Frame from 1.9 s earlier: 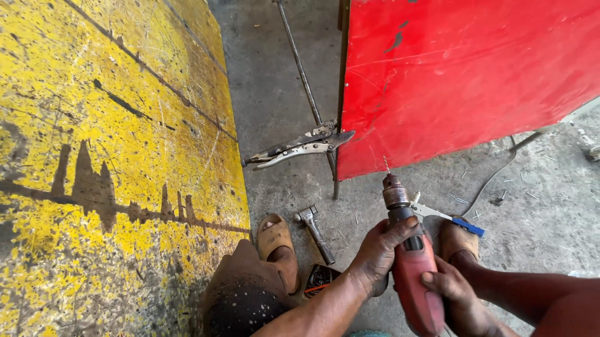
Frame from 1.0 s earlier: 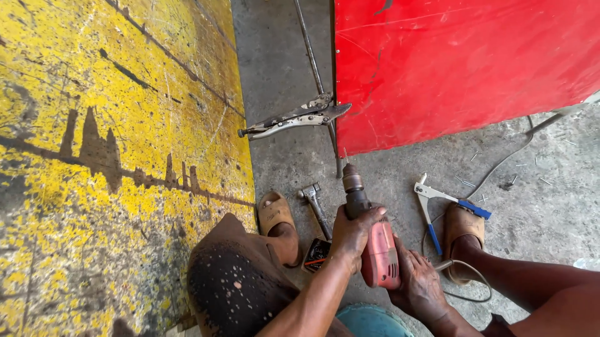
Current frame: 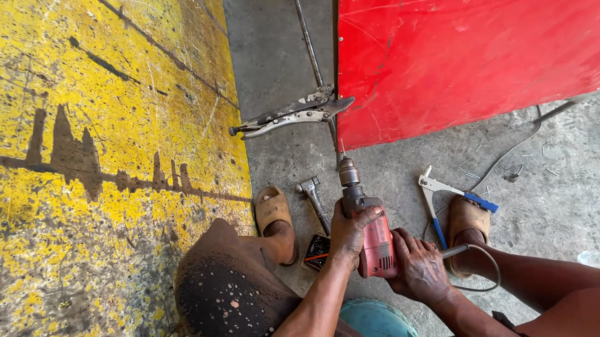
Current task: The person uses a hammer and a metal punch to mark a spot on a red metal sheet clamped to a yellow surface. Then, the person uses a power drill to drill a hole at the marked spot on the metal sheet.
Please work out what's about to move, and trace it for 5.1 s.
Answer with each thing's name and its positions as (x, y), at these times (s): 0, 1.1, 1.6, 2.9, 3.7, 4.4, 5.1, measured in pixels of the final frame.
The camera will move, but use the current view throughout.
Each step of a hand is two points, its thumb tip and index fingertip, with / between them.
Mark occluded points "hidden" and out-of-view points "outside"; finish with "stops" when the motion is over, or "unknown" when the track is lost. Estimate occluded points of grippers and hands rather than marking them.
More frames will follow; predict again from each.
left hand: (379, 211)/(362, 198) (375, 204)/(361, 194) (375, 203)/(361, 193) stops
right hand: (382, 270)/(391, 233) (381, 264)/(389, 229) (379, 263)/(389, 227) (380, 265)/(389, 226) (383, 260)/(400, 246) (380, 266)/(394, 252) (376, 264)/(393, 248)

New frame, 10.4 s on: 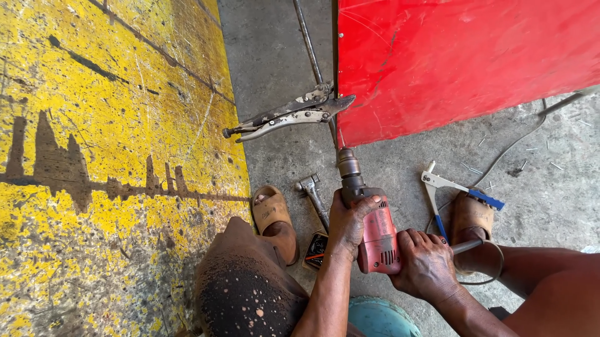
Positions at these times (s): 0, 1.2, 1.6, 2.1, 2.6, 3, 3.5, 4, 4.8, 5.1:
right hand: (389, 264)/(402, 246) (389, 264)/(399, 238) (390, 265)/(402, 246) (385, 262)/(401, 241) (391, 262)/(400, 234) (395, 263)/(405, 246) (393, 263)/(401, 235) (397, 265)/(406, 244) stops

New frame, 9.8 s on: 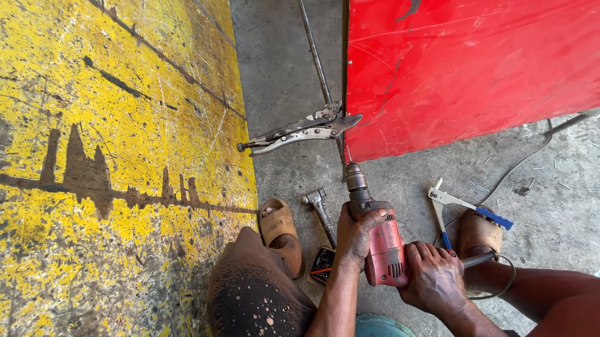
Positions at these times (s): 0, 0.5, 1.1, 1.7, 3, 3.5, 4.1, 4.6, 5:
red corded power drill: (379, 231) (378, 224) (395, 249) (387, 242) (396, 232) (394, 228) stops
left hand: (383, 212)/(368, 205) (381, 206)/(367, 198) (397, 243)/(380, 218) (379, 224)/(391, 205) (381, 205)/(394, 190) (381, 200)/(394, 188) (383, 200)/(393, 188) (382, 196)/(391, 184) (382, 196)/(390, 182)
right hand: (401, 280)/(410, 257) (398, 273)/(408, 249) (409, 299)/(420, 264) (413, 297)/(415, 265) (430, 294)/(426, 256) (427, 282)/(425, 250) (423, 289)/(425, 249) (426, 277)/(428, 244) (425, 279)/(426, 252)

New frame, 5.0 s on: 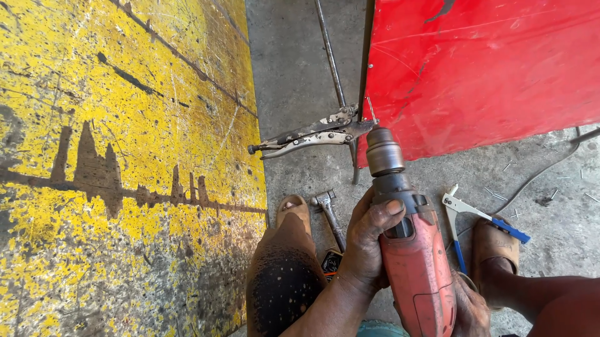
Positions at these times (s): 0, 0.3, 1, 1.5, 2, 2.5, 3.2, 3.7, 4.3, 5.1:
red corded power drill: (410, 236) (407, 236) (404, 235) (400, 235) (400, 235) (397, 234) (403, 234) (405, 234) (403, 234) (399, 233)
left hand: (398, 208)/(408, 193) (395, 208)/(405, 194) (391, 207)/(402, 193) (385, 208)/(400, 193) (386, 208)/(401, 192) (384, 206)/(400, 192) (389, 206)/(402, 191) (391, 206)/(405, 192) (388, 207)/(403, 193) (385, 206)/(402, 194)
right hand: (439, 294)/(441, 265) (439, 298)/(441, 266) (429, 306)/(440, 265) (422, 320)/(433, 268) (418, 306)/(431, 264) (416, 305)/(425, 263) (423, 297)/(429, 252) (425, 296)/(430, 253) (426, 307)/(431, 262) (418, 302)/(428, 264)

